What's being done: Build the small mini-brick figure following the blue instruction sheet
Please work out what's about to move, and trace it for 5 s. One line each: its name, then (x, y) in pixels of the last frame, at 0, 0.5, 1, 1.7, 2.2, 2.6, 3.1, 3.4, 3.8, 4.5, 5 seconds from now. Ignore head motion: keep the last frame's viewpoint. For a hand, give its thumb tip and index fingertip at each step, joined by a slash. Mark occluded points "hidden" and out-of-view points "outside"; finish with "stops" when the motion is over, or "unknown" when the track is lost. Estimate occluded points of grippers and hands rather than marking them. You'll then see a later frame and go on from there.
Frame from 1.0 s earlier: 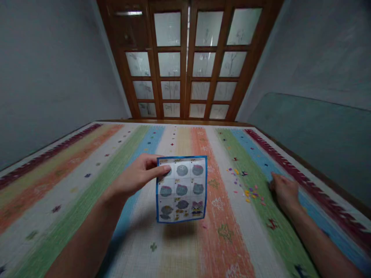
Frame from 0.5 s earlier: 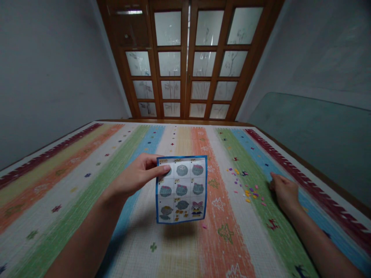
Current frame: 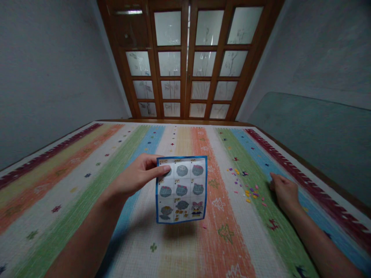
blue-bordered instruction sheet: (182, 190) (177, 186) (170, 175) (174, 181) (174, 182) (174, 182) (174, 182) (175, 182) (167, 181) (156, 187) (156, 187)
small bunch of pink mini-bricks: hidden hidden hidden hidden hidden hidden hidden hidden (245, 180) (216, 170) (211, 170)
left hand: (171, 169)/(165, 180) (166, 165)/(161, 173) (159, 159)/(156, 166) (165, 163)/(162, 171) (165, 163)/(162, 172) (166, 164)/(163, 171) (165, 164)/(162, 172) (165, 163)/(162, 172) (161, 163)/(154, 171) (211, 167)/(208, 177) (212, 171)/(207, 179)
right hand: (269, 174)/(273, 184) (270, 174)/(273, 184) (256, 175)/(259, 183) (234, 169)/(234, 172) unknown

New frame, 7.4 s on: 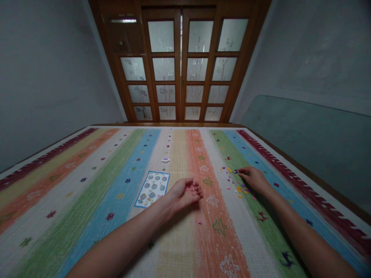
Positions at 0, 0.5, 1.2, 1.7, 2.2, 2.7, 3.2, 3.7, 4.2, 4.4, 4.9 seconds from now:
blue-bordered instruction sheet: (152, 188) (152, 188) (152, 188) (152, 188) (152, 188) (152, 188) (153, 189) (158, 183) (173, 172) (172, 173) (169, 173)
small bunch of pink mini-bricks: (192, 189) (195, 192) hidden hidden (182, 220) stops
left hand: (195, 181)/(194, 182) (193, 179)/(207, 188) (192, 195)/(192, 201) (191, 211)/(193, 215) (169, 195)/(170, 194) (153, 186)/(147, 183) (153, 181)/(149, 177) (159, 171)/(156, 171) (175, 159)/(173, 162) (174, 160)/(172, 163) (169, 158)/(171, 161)
right hand: (238, 174)/(237, 175) (213, 182)/(211, 185) (210, 203)/(208, 206) (200, 223)/(195, 222) (201, 223)/(196, 221) (199, 223)/(196, 225) (195, 220)/(193, 221) (195, 219)/(194, 222) (197, 218)/(194, 221) (196, 220)/(195, 223) (197, 219)/(197, 224)

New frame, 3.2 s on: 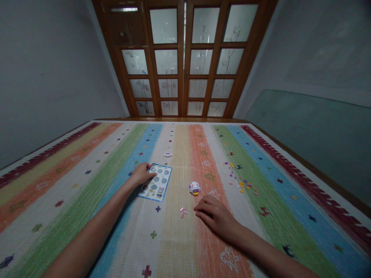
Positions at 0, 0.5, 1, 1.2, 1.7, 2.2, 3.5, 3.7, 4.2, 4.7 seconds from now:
blue-bordered instruction sheet: (156, 181) (161, 175) (176, 163) (175, 163) (172, 163) (168, 165) (158, 163) stops
left hand: (155, 174)/(151, 171) (162, 164)/(159, 165) (178, 152)/(175, 156) (176, 153)/(175, 156) (171, 150)/(174, 154) (167, 149)/(172, 151) (164, 148)/(169, 151) stops

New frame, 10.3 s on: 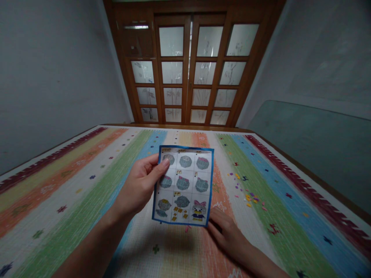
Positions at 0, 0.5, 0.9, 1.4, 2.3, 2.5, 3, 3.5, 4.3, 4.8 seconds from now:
blue-bordered instruction sheet: (183, 185) (183, 184) (183, 184) (183, 185) (182, 184) (182, 184) (182, 185) (175, 172) (178, 173) (179, 173)
left hand: (173, 161)/(178, 165) (174, 162)/(178, 165) (173, 162)/(178, 164) (173, 161)/(178, 164) (174, 162)/(177, 166) (173, 162)/(177, 166) (174, 161)/(178, 165) (168, 155)/(168, 158) (171, 156)/(172, 158) (171, 155)/(172, 157)
right hand: (206, 222)/(203, 227) (205, 222)/(203, 227) (205, 222)/(202, 228) (205, 222)/(202, 228) (205, 222)/(203, 228) (205, 222)/(203, 228) (206, 220)/(204, 226) (214, 215)/(212, 220) (213, 215)/(211, 220) (213, 224)/(210, 227)

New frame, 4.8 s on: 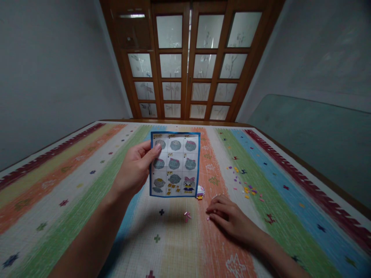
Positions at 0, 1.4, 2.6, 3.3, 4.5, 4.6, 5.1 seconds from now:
right hand: (210, 215)/(207, 217) (202, 206)/(199, 209) (203, 206)/(199, 208) (209, 205)/(204, 206) (206, 203)/(199, 202) stops

